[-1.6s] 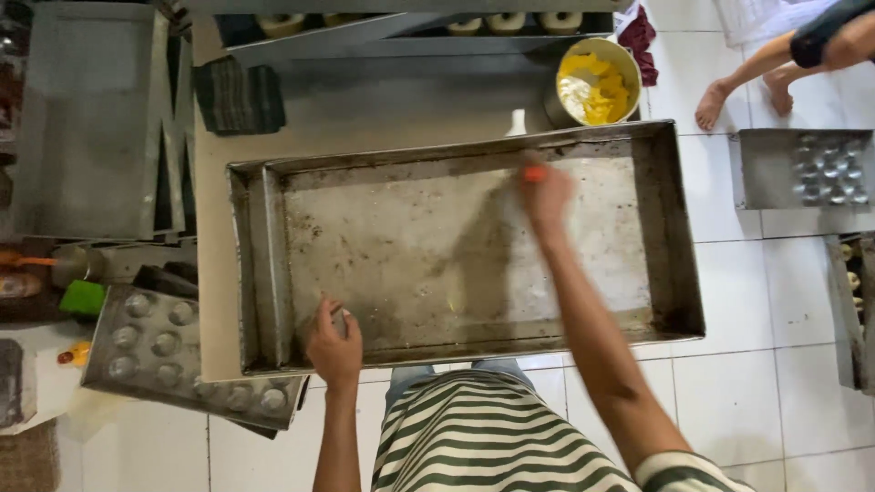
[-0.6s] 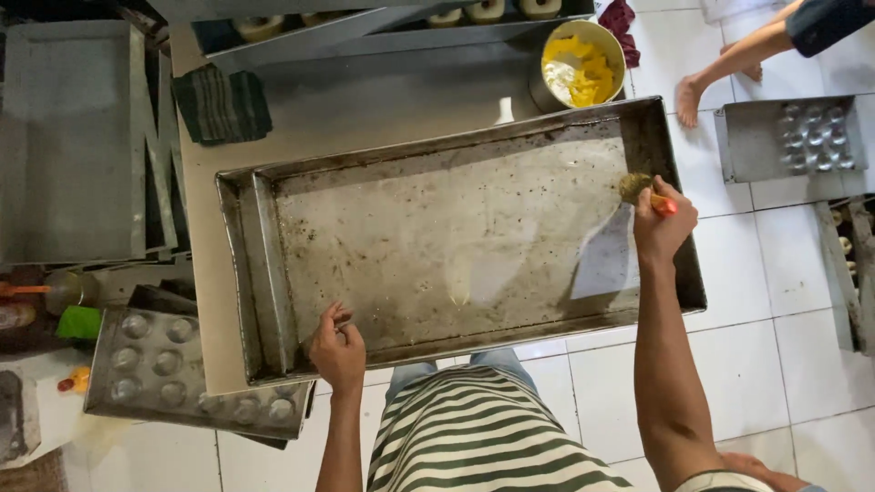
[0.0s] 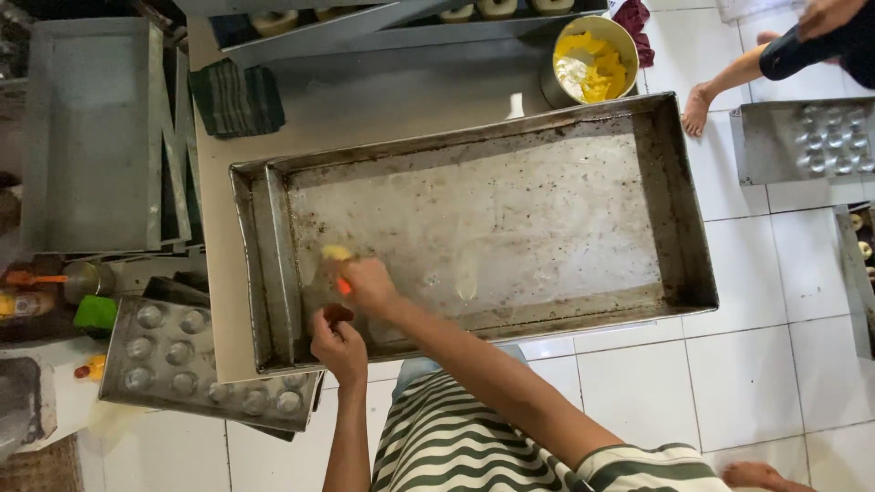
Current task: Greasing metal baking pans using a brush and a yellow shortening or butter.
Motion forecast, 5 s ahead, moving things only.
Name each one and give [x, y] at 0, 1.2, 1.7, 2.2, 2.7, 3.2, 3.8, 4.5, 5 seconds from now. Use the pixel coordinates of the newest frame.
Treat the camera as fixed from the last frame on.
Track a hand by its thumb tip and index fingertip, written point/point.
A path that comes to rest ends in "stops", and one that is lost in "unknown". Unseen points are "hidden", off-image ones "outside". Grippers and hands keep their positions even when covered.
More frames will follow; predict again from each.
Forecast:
pastry brush with orange handle: [339, 271] [376, 283] [603, 236] [443, 277] [525, 273] [535, 281] [416, 316] [633, 283] [650, 185]
right hand: [352, 284]/[350, 278] [378, 296]/[380, 290] [596, 234]/[594, 221] [440, 290]/[445, 290] [521, 281]/[516, 265] [525, 290]/[527, 279] [410, 324]/[408, 311] [627, 280]/[626, 273] [645, 183]/[642, 175]

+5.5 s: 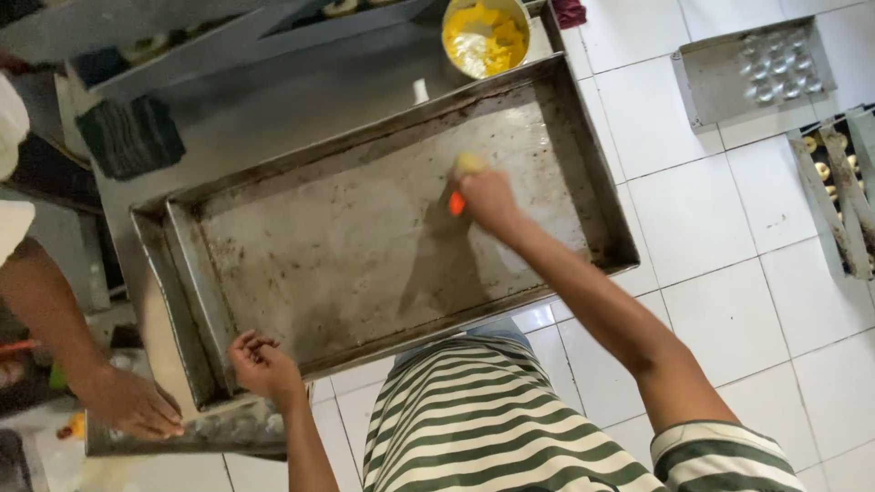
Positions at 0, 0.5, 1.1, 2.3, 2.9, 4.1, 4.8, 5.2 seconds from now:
pastry brush with orange handle: [461, 184] [500, 252] [498, 159] [517, 149] [382, 321] [357, 297] [378, 176] [322, 329]
left hand: [256, 343]/[256, 333] [256, 344]/[254, 332] [256, 346]/[256, 335] [256, 346]/[256, 334] [261, 344]/[261, 333] [263, 344]/[262, 333] [269, 346]/[261, 335] [232, 367]/[182, 366]
right hand: [468, 189]/[466, 187] [498, 262]/[491, 247] [501, 165]/[489, 150] [515, 150]/[514, 144] [399, 321]/[397, 318] [371, 302]/[370, 300] [380, 186]/[383, 179] [333, 329]/[320, 329]

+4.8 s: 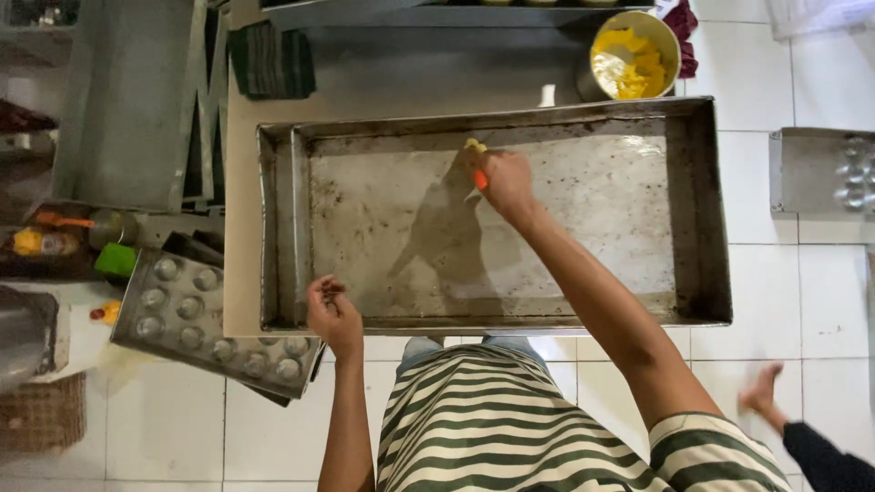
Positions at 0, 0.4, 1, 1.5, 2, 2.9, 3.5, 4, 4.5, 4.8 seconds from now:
pastry brush with orange handle: [477, 164] [384, 293] [333, 169] [332, 272] [332, 258] [664, 147] [333, 239] [562, 194] [534, 203] [345, 267]
left hand: [334, 294]/[330, 281] [297, 303]/[255, 288] [303, 298]/[284, 269] [296, 301]/[274, 266] [297, 306]/[275, 270] [296, 302]/[283, 268] stops
right hand: [476, 174]/[481, 168] [395, 296]/[382, 292] [340, 175]/[345, 167] [339, 275]/[328, 270] [329, 262]/[326, 257] [656, 149]/[662, 152] [343, 259]/[343, 255] [563, 194]/[558, 184] [526, 215]/[530, 203] [357, 282]/[355, 272]

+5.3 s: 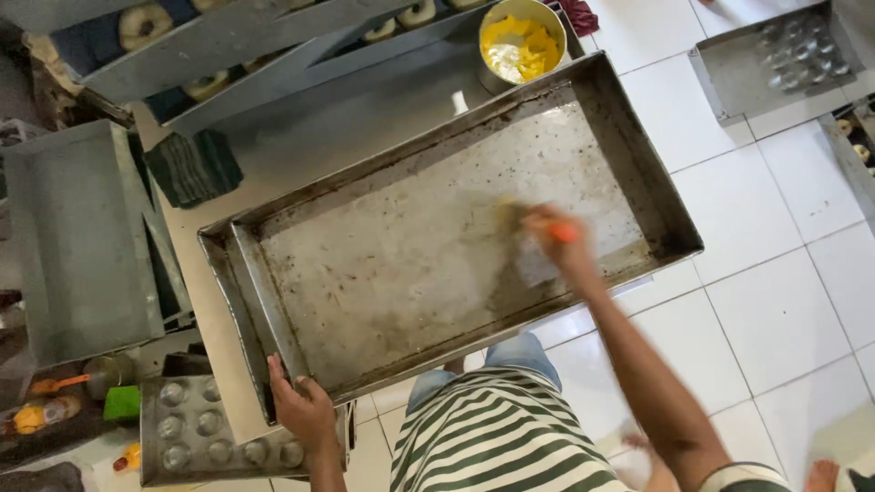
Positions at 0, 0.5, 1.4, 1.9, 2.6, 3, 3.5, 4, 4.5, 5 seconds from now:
pastry brush with orange handle: [539, 221] [499, 242] [601, 226] [479, 274] [451, 307] [638, 243] [476, 295] [331, 367] [507, 304] [647, 238]
right hand: [548, 225]/[529, 214] [499, 253]/[497, 242] [592, 226]/[594, 217] [487, 293]/[486, 276] [444, 319]/[441, 302] [631, 239]/[639, 230] [472, 315]/[474, 301] [328, 374]/[338, 367] [504, 305]/[501, 297] [636, 238]/[643, 241]

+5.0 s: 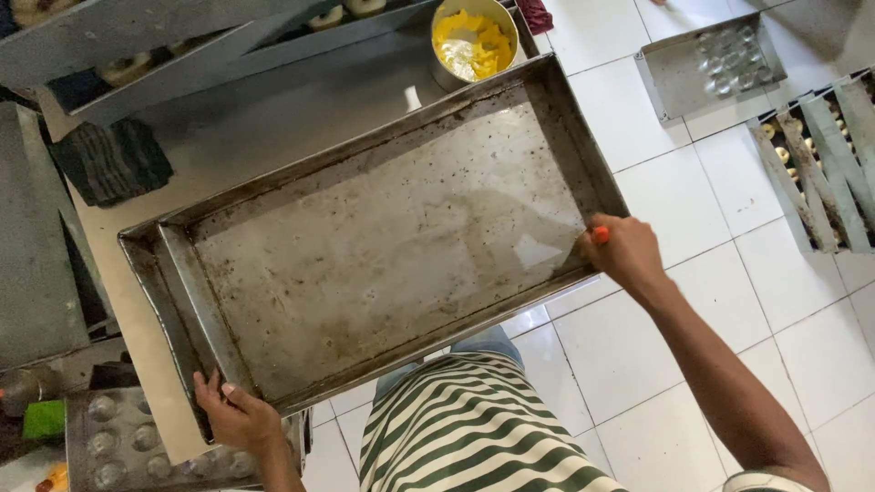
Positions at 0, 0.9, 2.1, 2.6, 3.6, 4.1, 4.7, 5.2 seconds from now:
pastry brush with orange handle: [593, 238] [387, 239] [301, 336] [241, 268] [262, 291] [401, 157] [492, 137] [271, 262]
right hand: [583, 238]/[590, 240] [404, 246]/[399, 239] [319, 339]/[317, 338] [237, 279]/[233, 275] [258, 303]/[255, 299] [400, 157]/[394, 147] [490, 139]/[486, 132] [279, 274]/[275, 267]

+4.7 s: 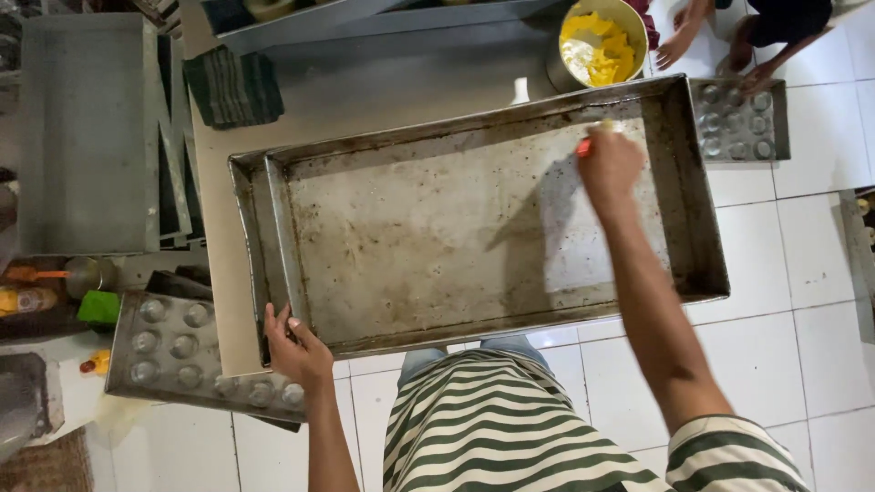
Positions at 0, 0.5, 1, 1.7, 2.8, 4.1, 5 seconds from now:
pastry brush with orange handle: [592, 139] [347, 215] [418, 208] [588, 174] [507, 194] [339, 286] [577, 222]
left hand: [290, 318]/[267, 305] [290, 317]/[267, 305] [289, 317]/[267, 304] [305, 309]/[261, 304] [296, 311]/[250, 319] stops
right hand: [590, 141]/[588, 133] [350, 229]/[349, 220] [417, 211]/[411, 198] [585, 178]/[583, 167] [503, 194]/[498, 184] [335, 293]/[327, 283] [572, 228]/[571, 224]

